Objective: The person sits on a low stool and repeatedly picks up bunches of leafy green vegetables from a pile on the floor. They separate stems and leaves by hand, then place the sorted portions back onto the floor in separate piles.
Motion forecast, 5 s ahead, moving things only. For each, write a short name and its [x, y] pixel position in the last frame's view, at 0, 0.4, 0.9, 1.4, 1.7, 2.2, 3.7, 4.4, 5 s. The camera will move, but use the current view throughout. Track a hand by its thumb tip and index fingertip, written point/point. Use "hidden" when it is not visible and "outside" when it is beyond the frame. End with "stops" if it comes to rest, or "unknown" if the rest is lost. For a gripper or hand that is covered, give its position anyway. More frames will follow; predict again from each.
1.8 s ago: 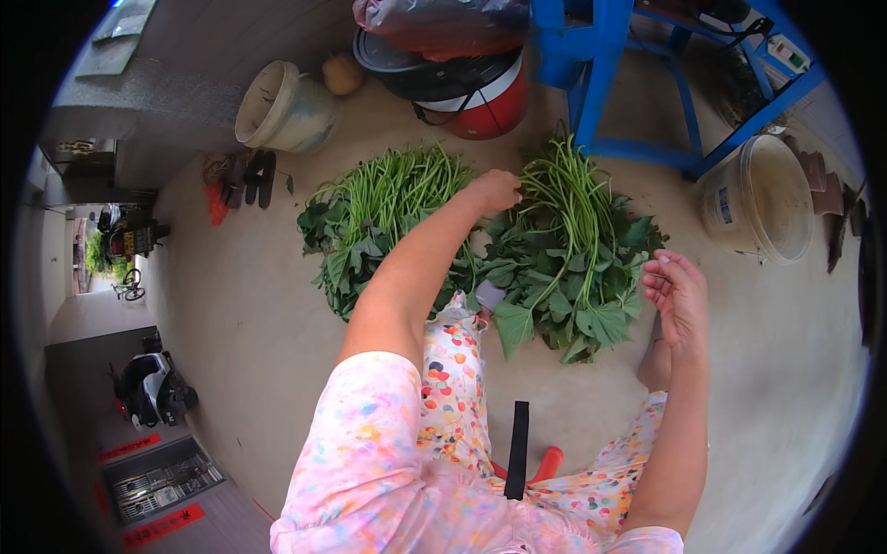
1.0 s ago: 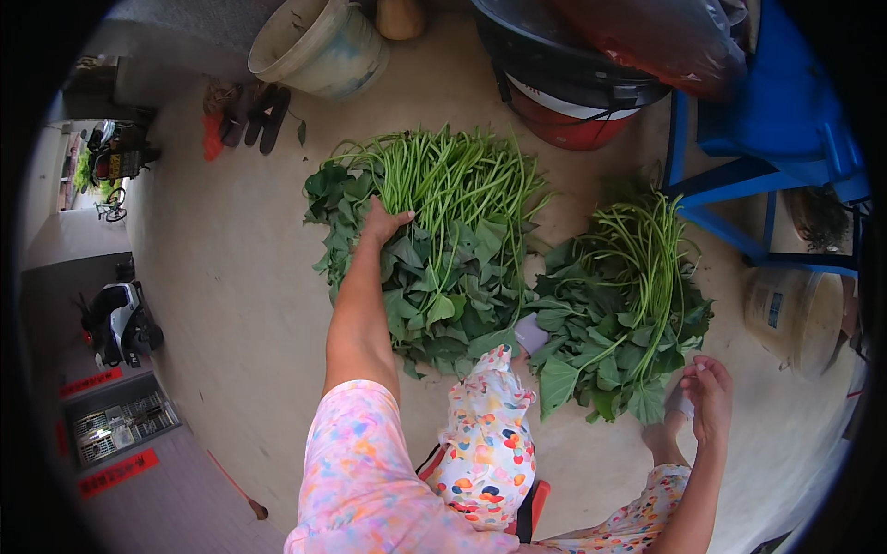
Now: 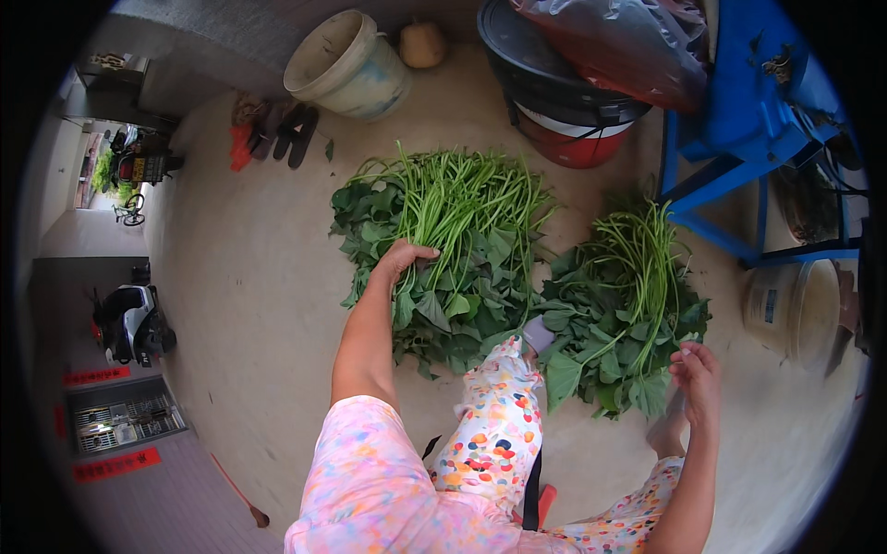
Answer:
large bunch of leafy green stems: [420, 249] [425, 262] [354, 269] [332, 275] [329, 286] [668, 305] [708, 393] [657, 327] [681, 355]
small bunch of leafy green stems: hidden hidden hidden hidden hidden hidden [756, 376] [762, 429] [741, 467]
left hand: [426, 257]/[425, 249] [450, 270]/[438, 263] [362, 276]/[369, 259] [325, 292]/[340, 266] [305, 309]/[324, 274] [621, 349]/[659, 308] [721, 403]/[725, 384] [687, 311]/[685, 295] [709, 340]/[708, 322]
right hand: [685, 350]/[681, 344] [689, 351]/[684, 346] [700, 347]/[696, 341] [709, 344]/[704, 337] [710, 342]/[705, 335] [709, 397]/[731, 314] [750, 368]/[738, 367] [798, 432]/[797, 421] [798, 428]/[794, 429]

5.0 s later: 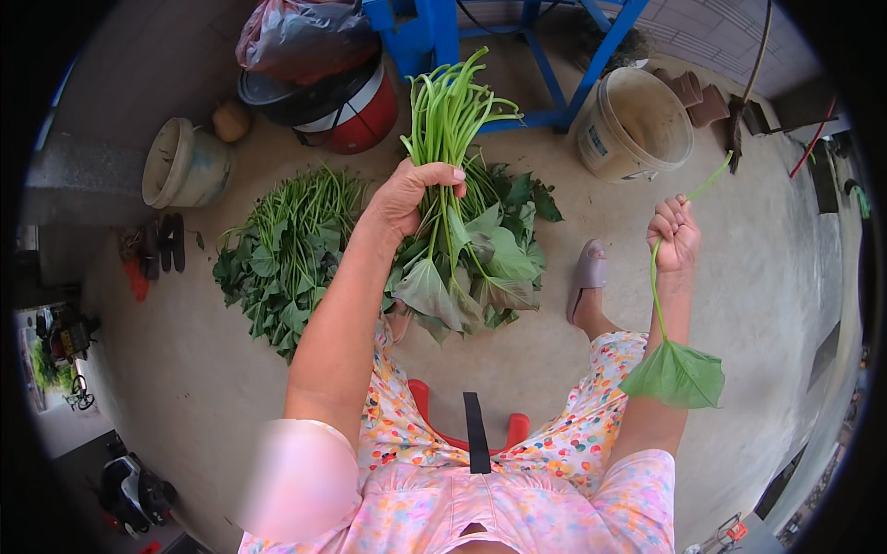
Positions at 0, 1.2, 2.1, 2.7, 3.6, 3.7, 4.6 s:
large bunch of leafy green stems: [448, 201] [470, 207] [468, 204] [451, 197] [485, 210] stops
small bunch of leafy green stems: [657, 270] [611, 215] [581, 195] [594, 199] [562, 192] [548, 198] [535, 199]
left hand: [458, 172]/[458, 164] [480, 190]/[489, 185] [488, 183]/[492, 179] [458, 169]/[459, 167] [509, 195]/[504, 181] [513, 193]/[508, 179] [494, 190]/[504, 177]
right hand: [689, 197]/[682, 200] [612, 175]/[610, 185] [551, 179]/[553, 187] [605, 173]/[598, 176] [537, 175]/[541, 180] [526, 179]/[530, 184] [524, 193]/[528, 187]

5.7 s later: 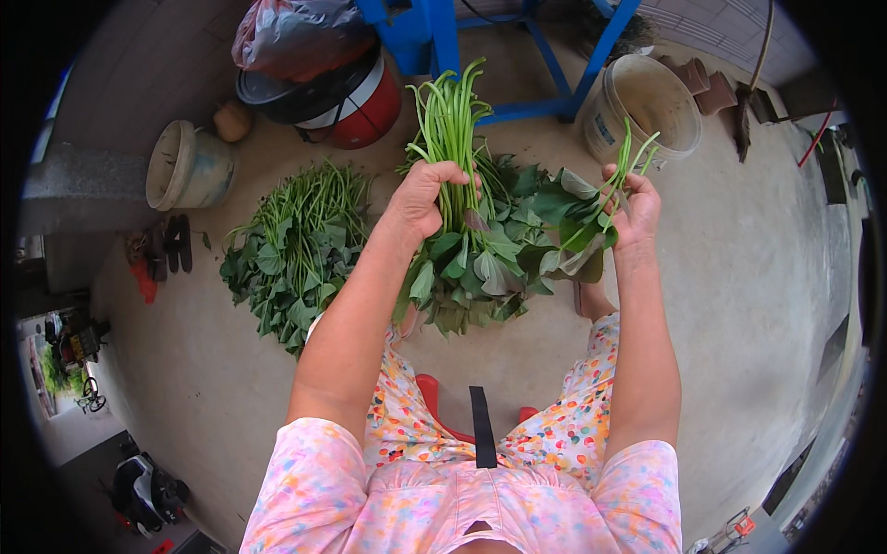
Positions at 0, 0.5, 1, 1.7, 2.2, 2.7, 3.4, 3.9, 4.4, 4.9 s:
large bunch of leafy green stems: [456, 201] [454, 198] [470, 200] [497, 207] [501, 212] [503, 213] [497, 209] [482, 201] [448, 192] [432, 190]
small bunch of leafy green stems: [604, 205] [601, 215] [577, 203] [562, 201] [564, 203] [566, 204] [574, 197] [543, 203] [581, 201] [592, 209]
left hand: [461, 177]/[473, 164] [456, 171]/[472, 162] [487, 177]/[491, 170] [517, 195]/[518, 187] [519, 201]/[524, 191] [529, 204]/[528, 187] [524, 202]/[524, 182] [509, 185]/[508, 174] [465, 160]/[464, 156] [443, 157]/[442, 155]
right hand: [626, 172]/[610, 168] [615, 164]/[603, 168] [575, 157]/[567, 171] [535, 158]/[538, 165] [537, 160]/[544, 167] [543, 160]/[549, 156] [562, 159]/[563, 153] [515, 180]/[522, 182] [566, 167]/[574, 179] [611, 165]/[602, 169]

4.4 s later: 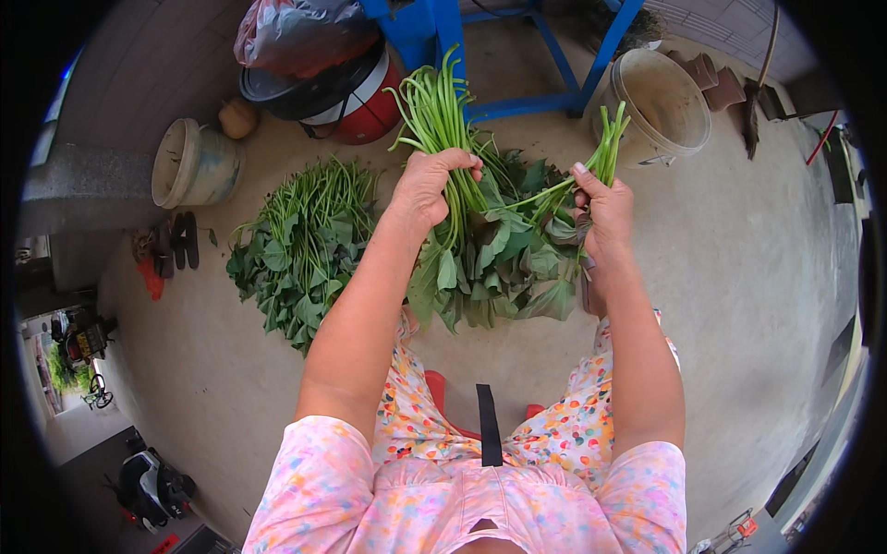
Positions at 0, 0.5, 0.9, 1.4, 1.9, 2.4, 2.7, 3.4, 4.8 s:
large bunch of leafy green stems: [455, 191] [439, 189] [446, 189] [453, 194] [471, 195] [496, 208] [483, 203] [411, 188] [441, 196]
small bunch of leafy green stems: [589, 201] [600, 208] [598, 211] [603, 216] [585, 200] [565, 200] [577, 196] [642, 210] [637, 212]
left hand: [472, 159]/[471, 154] [450, 155]/[448, 153] [458, 155]/[459, 154] [462, 159]/[466, 155] [491, 173]/[493, 164] [523, 198]/[526, 177] [500, 177]/[501, 171] [420, 150]/[416, 146] [447, 168]/[452, 161]
right hand: [574, 166]/[583, 178] [620, 164]/[610, 168] [609, 164]/[599, 168] [611, 156]/[604, 166] [571, 160]/[574, 165] [540, 162]/[546, 170] [557, 158]/[565, 164] [651, 162]/[649, 159] [660, 158]/[649, 155]

